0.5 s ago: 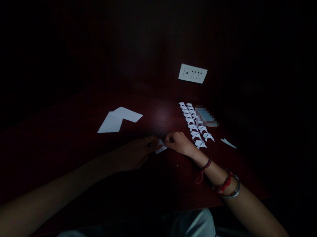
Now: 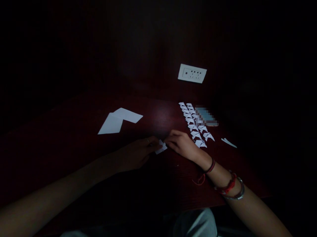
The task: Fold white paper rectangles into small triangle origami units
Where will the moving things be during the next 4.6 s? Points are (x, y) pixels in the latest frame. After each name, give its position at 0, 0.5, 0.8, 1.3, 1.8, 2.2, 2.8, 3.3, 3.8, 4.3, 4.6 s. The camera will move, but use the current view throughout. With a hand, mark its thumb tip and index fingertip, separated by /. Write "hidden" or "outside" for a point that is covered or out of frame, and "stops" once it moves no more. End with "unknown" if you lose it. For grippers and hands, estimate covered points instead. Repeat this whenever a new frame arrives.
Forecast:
small folded white paper: (161, 147) (159, 147) (157, 147) (158, 148) (157, 147) (155, 149) (150, 142) (152, 143) (158, 138) (156, 148) (157, 148)
left hand: (148, 153)/(166, 147) (143, 150)/(164, 149) (141, 150)/(162, 148) (142, 151)/(162, 149) (141, 149)/(160, 148) (141, 148)/(160, 144) (148, 147)/(150, 135) (150, 147)/(151, 131) (152, 145)/(155, 126) (148, 153)/(156, 148) (147, 147)/(156, 142)
right hand: (169, 143)/(165, 145) (168, 148)/(165, 150) (170, 147)/(165, 149) (169, 149)/(162, 150) (170, 147)/(163, 147) (170, 147)/(163, 147) (168, 145)/(160, 138) (162, 147)/(157, 136) (166, 138)/(163, 138) (166, 150)/(160, 146) (166, 150)/(160, 148)

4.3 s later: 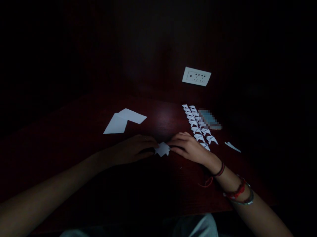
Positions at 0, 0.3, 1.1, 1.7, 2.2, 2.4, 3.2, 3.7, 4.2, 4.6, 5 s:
left hand: (154, 153)/(162, 149) (154, 148)/(163, 143) (157, 155)/(166, 151) (155, 156)/(166, 155) (155, 159)/(167, 156) (156, 158)/(167, 157) (148, 158)/(163, 156) (148, 157)/(162, 156) (149, 156)/(164, 155) (147, 157)/(161, 154) (146, 156)/(163, 155)
right hand: (172, 152)/(166, 147) (172, 151)/(166, 149) (169, 154)/(165, 153) (169, 152)/(166, 153) (171, 151)/(166, 152) (170, 151)/(166, 152) (170, 156)/(162, 158) (173, 153)/(167, 154) (170, 154)/(161, 154) (170, 153)/(163, 148) (169, 155)/(164, 150)

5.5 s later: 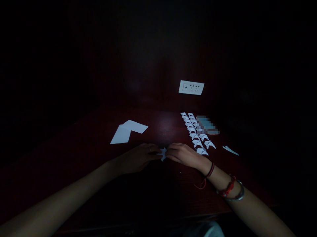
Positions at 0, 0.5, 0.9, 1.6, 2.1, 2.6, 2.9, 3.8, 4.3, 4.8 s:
small folded white paper: (163, 154) (164, 153) (164, 153) (164, 153) (164, 152) (163, 152) (164, 152) (169, 157) stops
left hand: (151, 159)/(165, 159) (150, 161)/(165, 159) (148, 162)/(164, 160) (150, 162)/(167, 156) (144, 159)/(164, 159) (144, 158)/(163, 158) (143, 158)/(163, 159) (147, 159)/(167, 164) (148, 161)/(168, 162) (149, 164)/(168, 162)
right hand: (169, 157)/(167, 157) (169, 158)/(169, 158) (168, 155)/(167, 157) (169, 151)/(167, 154) (169, 153)/(165, 154) (170, 159)/(163, 160) (173, 157)/(168, 160) (168, 154)/(164, 147) (169, 155)/(168, 151) (170, 156)/(167, 153)

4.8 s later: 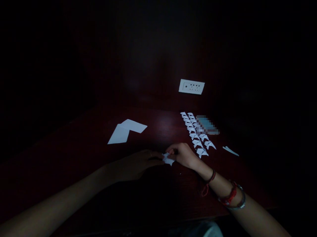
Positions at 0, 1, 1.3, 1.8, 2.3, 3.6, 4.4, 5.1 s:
small folded white paper: (168, 159) (168, 160) (167, 161) (167, 160) (167, 160) (163, 165) (162, 150) (161, 154)
left hand: (146, 166)/(166, 164) (149, 167)/(166, 164) (149, 165)/(167, 163) (150, 165)/(165, 164) (154, 163)/(168, 161) (161, 162)/(160, 160) (158, 152)/(162, 153) (157, 154)/(160, 156)
right hand: (169, 157)/(166, 154) (172, 157)/(166, 159) (171, 159)/(167, 159) (174, 159)/(173, 161) (169, 156)/(167, 156) (166, 162)/(163, 159) (164, 153)/(164, 154) (165, 154)/(165, 156)

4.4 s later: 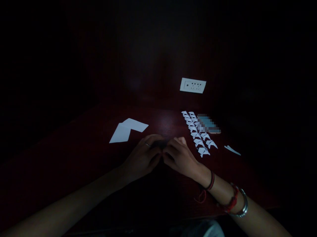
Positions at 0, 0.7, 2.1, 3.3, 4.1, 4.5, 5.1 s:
right hand: (165, 155)/(165, 156) (166, 156)/(166, 157) (167, 153)/(167, 146) (165, 156)/(163, 154) (166, 155)/(164, 156) (166, 154)/(164, 154) (170, 150)/(167, 151)

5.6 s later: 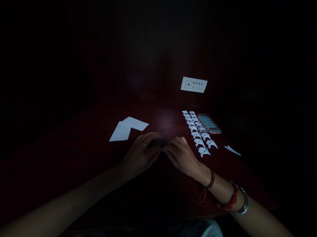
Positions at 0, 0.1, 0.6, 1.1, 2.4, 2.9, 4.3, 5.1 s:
small folded white paper: (163, 149) (163, 149) (163, 150) (163, 150) (160, 154) (163, 150) (164, 155) (201, 152)
left hand: (159, 151)/(163, 149) (159, 151)/(163, 149) (158, 151)/(162, 151) (159, 150)/(161, 149) (153, 149)/(159, 143) (153, 147)/(159, 143) (149, 146)/(157, 143) (167, 153)/(175, 151)
right hand: (166, 151)/(165, 153) (167, 151)/(165, 154) (166, 152)/(164, 152) (166, 150)/(166, 152) (165, 157)/(161, 145) (166, 156)/(163, 140) (168, 160)/(164, 142) (207, 157)/(200, 138)

